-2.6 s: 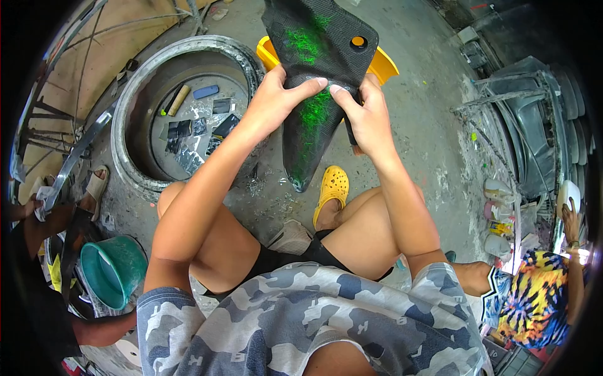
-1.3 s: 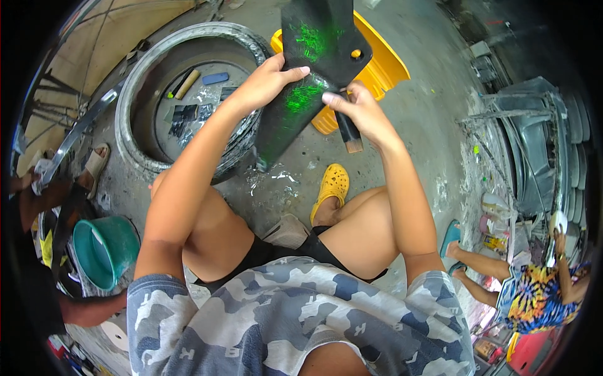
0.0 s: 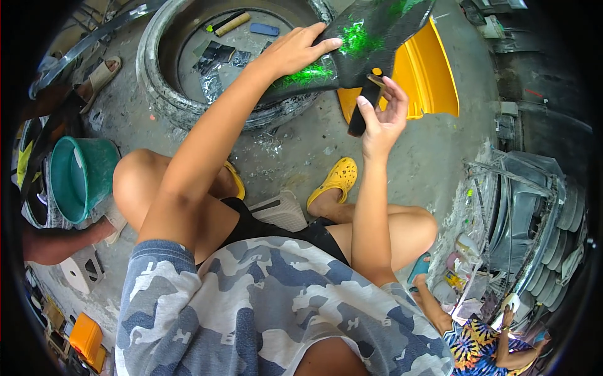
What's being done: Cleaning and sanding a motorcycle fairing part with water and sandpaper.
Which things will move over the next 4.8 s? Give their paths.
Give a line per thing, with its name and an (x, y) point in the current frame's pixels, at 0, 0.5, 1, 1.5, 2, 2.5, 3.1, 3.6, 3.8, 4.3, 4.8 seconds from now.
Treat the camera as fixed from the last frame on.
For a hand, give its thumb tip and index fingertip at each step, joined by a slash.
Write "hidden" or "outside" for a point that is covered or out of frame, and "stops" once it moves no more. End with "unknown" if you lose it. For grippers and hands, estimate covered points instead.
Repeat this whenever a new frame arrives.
black carbon fairing part with green flecks: (341, 58) (338, 63) (297, 89) (295, 93) (295, 92) (296, 90) (295, 87) (299, 84) (297, 85) (300, 86) (299, 77)
sanding block wrapped in black sandpaper: (365, 105) (360, 110) (308, 121) (306, 105) (307, 106) (300, 90) (300, 92) (308, 91) (316, 102) (317, 102) (307, 90)
left hand: (344, 43)/(321, 26) (335, 49)/(316, 32) (295, 109)/(277, 67) (288, 127)/(273, 84) (288, 126)/(273, 89) (296, 125)/(279, 89) (296, 124)/(280, 90) (294, 123)/(277, 84) (296, 123)/(278, 86) stops
right hand: (358, 99)/(385, 80) (353, 104)/(378, 83) (303, 116)/(318, 100) (303, 108)/(308, 95) (307, 110)/(307, 97) (305, 94)/(302, 81) (302, 95)/(301, 81) (313, 97)/(309, 78) (310, 114)/(302, 95) (311, 116)/(304, 100) (305, 101)/(298, 86)

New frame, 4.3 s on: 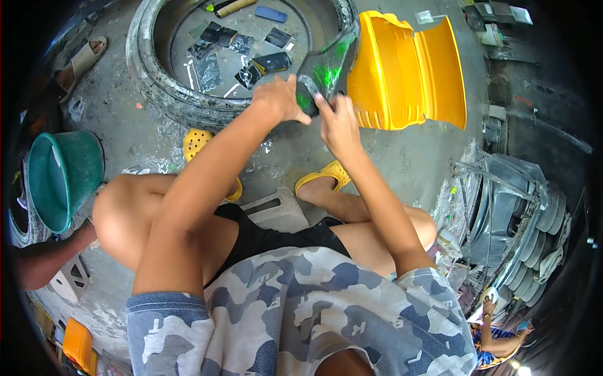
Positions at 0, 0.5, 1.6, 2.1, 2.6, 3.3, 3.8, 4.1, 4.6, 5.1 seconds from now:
black carbon fairing part with green flecks: (313, 81) (313, 72) (312, 78) (318, 90) (309, 93) (380, 91) (413, 106) (423, 109) (451, 132) (451, 134)
sanding block wrapped in black sandpaper: (333, 102) (323, 88) hidden (401, 97) (408, 85) (421, 146) (430, 161) (437, 167) (443, 195) (440, 205)
left hand: (305, 123)/(287, 82) (309, 122)/(291, 81) (309, 126)/(292, 85) (319, 99)/(295, 76) (299, 81)/(285, 80) (376, 78)/(365, 70) (424, 130)/(405, 84) (427, 121)/(422, 91) (433, 130)/(442, 94) (439, 137)/(445, 104)
right hand: (324, 116)/(320, 98) (320, 99)/(314, 82) (324, 97)/(319, 83) (396, 84)/(399, 79) (412, 72)/(404, 68) (416, 132)/(421, 116) (435, 162)/(441, 139) (443, 174)/(448, 148) (447, 209)/(454, 173) (450, 222)/(464, 190)

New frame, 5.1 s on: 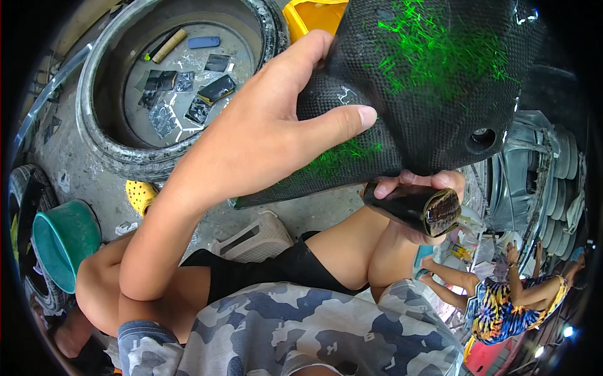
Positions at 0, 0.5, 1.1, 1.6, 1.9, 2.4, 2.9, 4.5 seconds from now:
black carbon fairing part with green flecks: (391, 103) (397, 105) (404, 103) (400, 105) (361, 83) (327, 60) (329, 53) (410, 59)
sanding block wrapped in black sandpaper: (413, 207) (411, 213) (409, 213) (407, 206) (394, 177) (370, 126) (344, 126) (401, 164)
left hand: (362, 115)/(360, 63) (359, 122)/(360, 61) (367, 148)/(350, 33) (358, 138)/(342, 45) (340, 92)/(339, 53) (295, 58)/(305, 44) (303, 78)/(287, 56) (393, 68)/outside
right hand: (434, 226)/(444, 176) (424, 238)/(419, 190) (417, 225)/(413, 187) (430, 227)/(423, 177) (422, 203)/(415, 145) (395, 114)/(384, 86) (364, 103)/(353, 87) (420, 169)/(407, 121)

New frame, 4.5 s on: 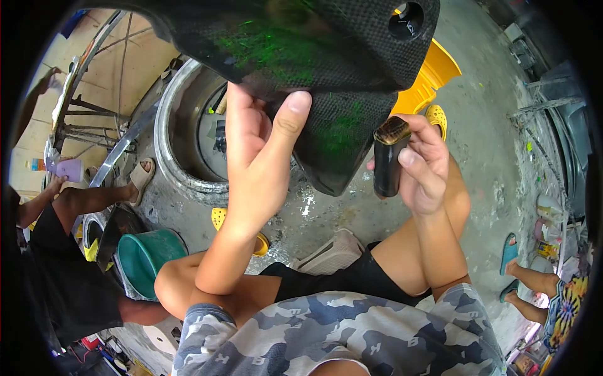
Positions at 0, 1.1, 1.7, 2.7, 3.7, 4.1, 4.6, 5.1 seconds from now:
black carbon fairing part with green flecks: (325, 80) (313, 87) (313, 87) (312, 119) (305, 123) (308, 128) (312, 128) (308, 132)
sanding block wrapped in black sandpaper: (388, 157) (385, 166) (371, 155) (337, 140) (315, 125) (302, 118) (289, 120) (307, 121)
left hand: (303, 97)/(278, 54) (301, 99)/(289, 64) (284, 103)/(291, 65) (310, 142)/(282, 118) (317, 154)/(286, 134) (322, 151)/(292, 134) (319, 152)/(291, 139) (314, 153)/(282, 137)
right hand: (405, 157)/(388, 119) (405, 158)/(383, 124) (384, 127)/(364, 116) (329, 126)/(333, 117) (312, 120)/(309, 114) (303, 116)/(300, 109) (292, 122)/(289, 114) (296, 116)/(302, 104)

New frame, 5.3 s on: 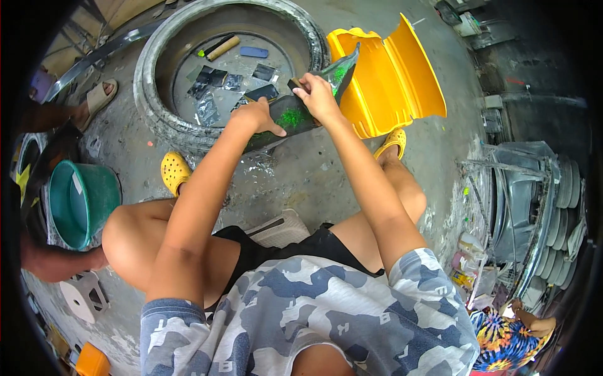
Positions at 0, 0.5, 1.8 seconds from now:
sanding block wrapped in black sandpaper: (299, 92) (289, 94) (316, 115)
left hand: (278, 138)/(259, 107) (289, 136)/(263, 113) (291, 131)/(261, 109)
right hand: (294, 93)/(301, 83) (294, 103)/(295, 91) (320, 122)/(321, 109)

